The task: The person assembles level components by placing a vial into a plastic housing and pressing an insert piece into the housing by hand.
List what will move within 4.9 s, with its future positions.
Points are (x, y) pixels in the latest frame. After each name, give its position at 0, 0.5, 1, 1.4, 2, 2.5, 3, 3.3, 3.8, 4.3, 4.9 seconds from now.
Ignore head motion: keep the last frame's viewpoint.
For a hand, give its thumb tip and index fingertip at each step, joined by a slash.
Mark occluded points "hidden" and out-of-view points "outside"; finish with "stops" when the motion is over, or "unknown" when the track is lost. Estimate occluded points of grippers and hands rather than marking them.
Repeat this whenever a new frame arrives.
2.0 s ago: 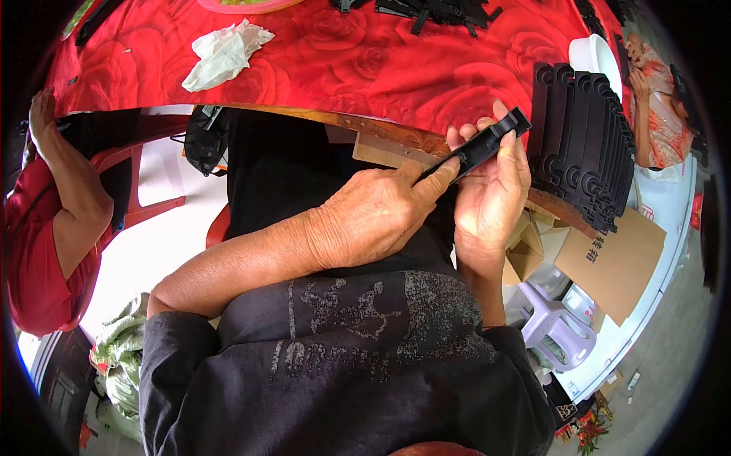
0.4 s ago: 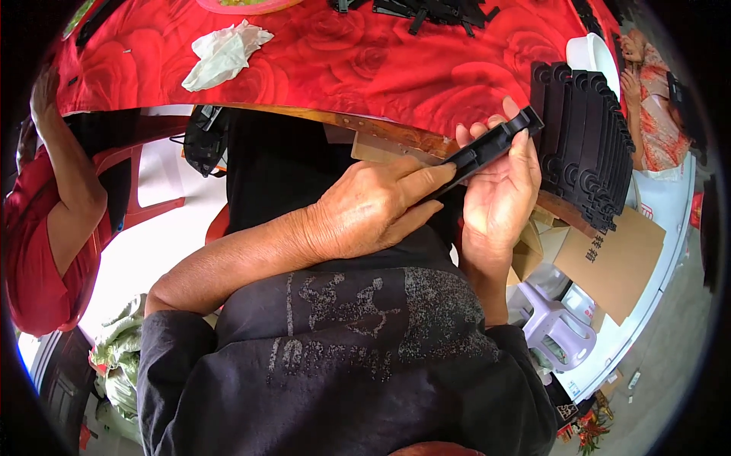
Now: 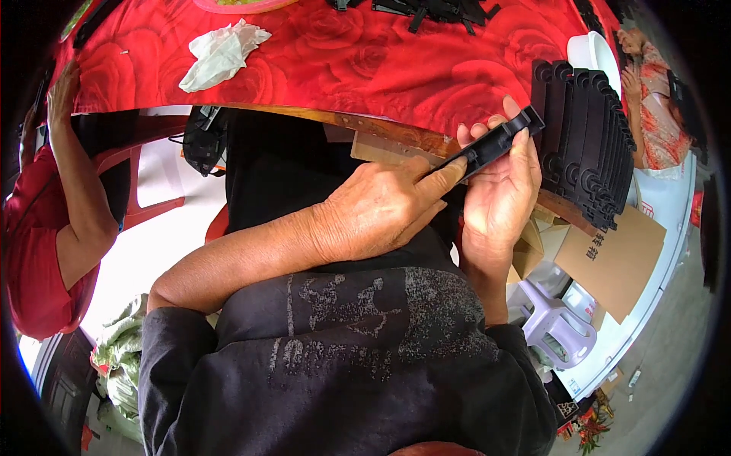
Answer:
black plastic level housing: (469, 158) (470, 153) (446, 146) (432, 106) (419, 109) (439, 149) (449, 153) (453, 157) (454, 161) (456, 163) (461, 167)
left hand: (434, 209)/(461, 163) (433, 198)/(463, 159) (393, 153)/(421, 131) (403, 109)/(404, 85) (417, 114)/(396, 82) (426, 162)/(431, 128) (431, 172)/(432, 160) (442, 176)/(434, 171) (452, 171)/(444, 167) (455, 174)/(446, 168) (457, 182)/(449, 175)
right hand: (530, 134)/(508, 102) (535, 137)/(513, 108) (541, 156)/(466, 130) (468, 142)/(438, 112) (448, 133)/(427, 109) (511, 95)/(470, 73) (532, 111)/(494, 81) (538, 118)/(499, 87) (543, 126)/(505, 92) (540, 129)/(504, 96) (545, 145)/(502, 98)

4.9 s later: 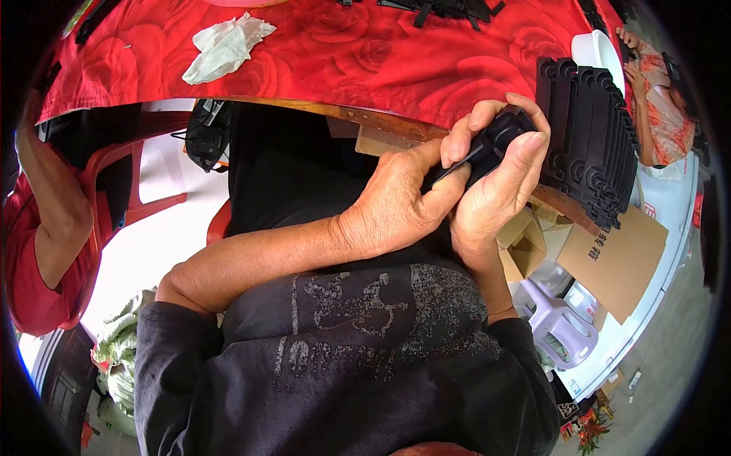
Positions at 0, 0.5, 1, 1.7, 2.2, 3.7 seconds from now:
left hand: (463, 178)/(454, 171) (451, 179)/(442, 169) (456, 173)/(445, 160) (444, 170)/(438, 166) (442, 175)/(442, 171) (445, 176)/(440, 176)
right hand: (551, 140)/(507, 93) (551, 131)/(512, 95) (553, 127)/(514, 92) (531, 123)/(495, 96) (532, 123)/(498, 97) (540, 122)/(504, 93)

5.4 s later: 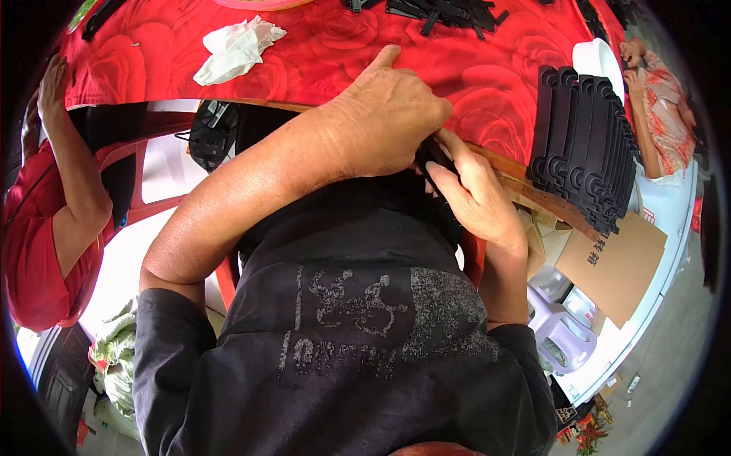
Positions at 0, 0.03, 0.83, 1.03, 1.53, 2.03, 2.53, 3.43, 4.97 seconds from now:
black plastic level housing: (431, 152) (430, 149) (444, 117) (444, 115) (439, 125) (448, 145) (447, 155) (453, 164) (465, 170)
left hand: (405, 136)/(425, 117) (407, 133)/(428, 112) (439, 128)/(430, 116) (437, 126)/(431, 107) (438, 128)/(441, 102) (438, 155)/(433, 138) (435, 162)/(432, 188) (441, 170)/(430, 206) (453, 170)/(436, 210)
right hand: (431, 167)/(426, 135) (431, 164)/(430, 132) (442, 132)/(464, 89) (440, 143)/(464, 88) (502, 120)/(482, 97) (508, 91)/(491, 68) (513, 96)/(492, 90) (517, 109)/(499, 104) (524, 121)/(507, 112)

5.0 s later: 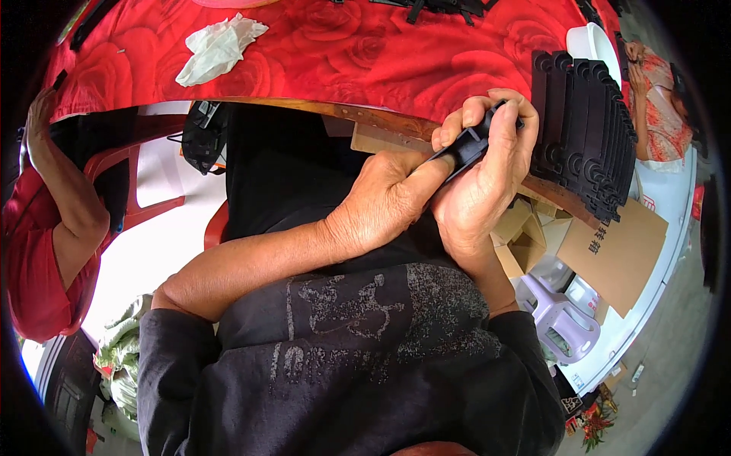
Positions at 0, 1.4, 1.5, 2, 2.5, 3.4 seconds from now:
left hand: (445, 159)/(430, 201) (440, 174)/(440, 185) (441, 175)/(442, 183) (447, 172)/(439, 181) (447, 168)/(440, 176) (455, 168)/(448, 179)
right hand: (516, 106)/(499, 97) (532, 114)/(512, 101) (534, 114)/(514, 101) (530, 119)/(510, 104) (526, 118)/(506, 105) (524, 115)/(507, 102)

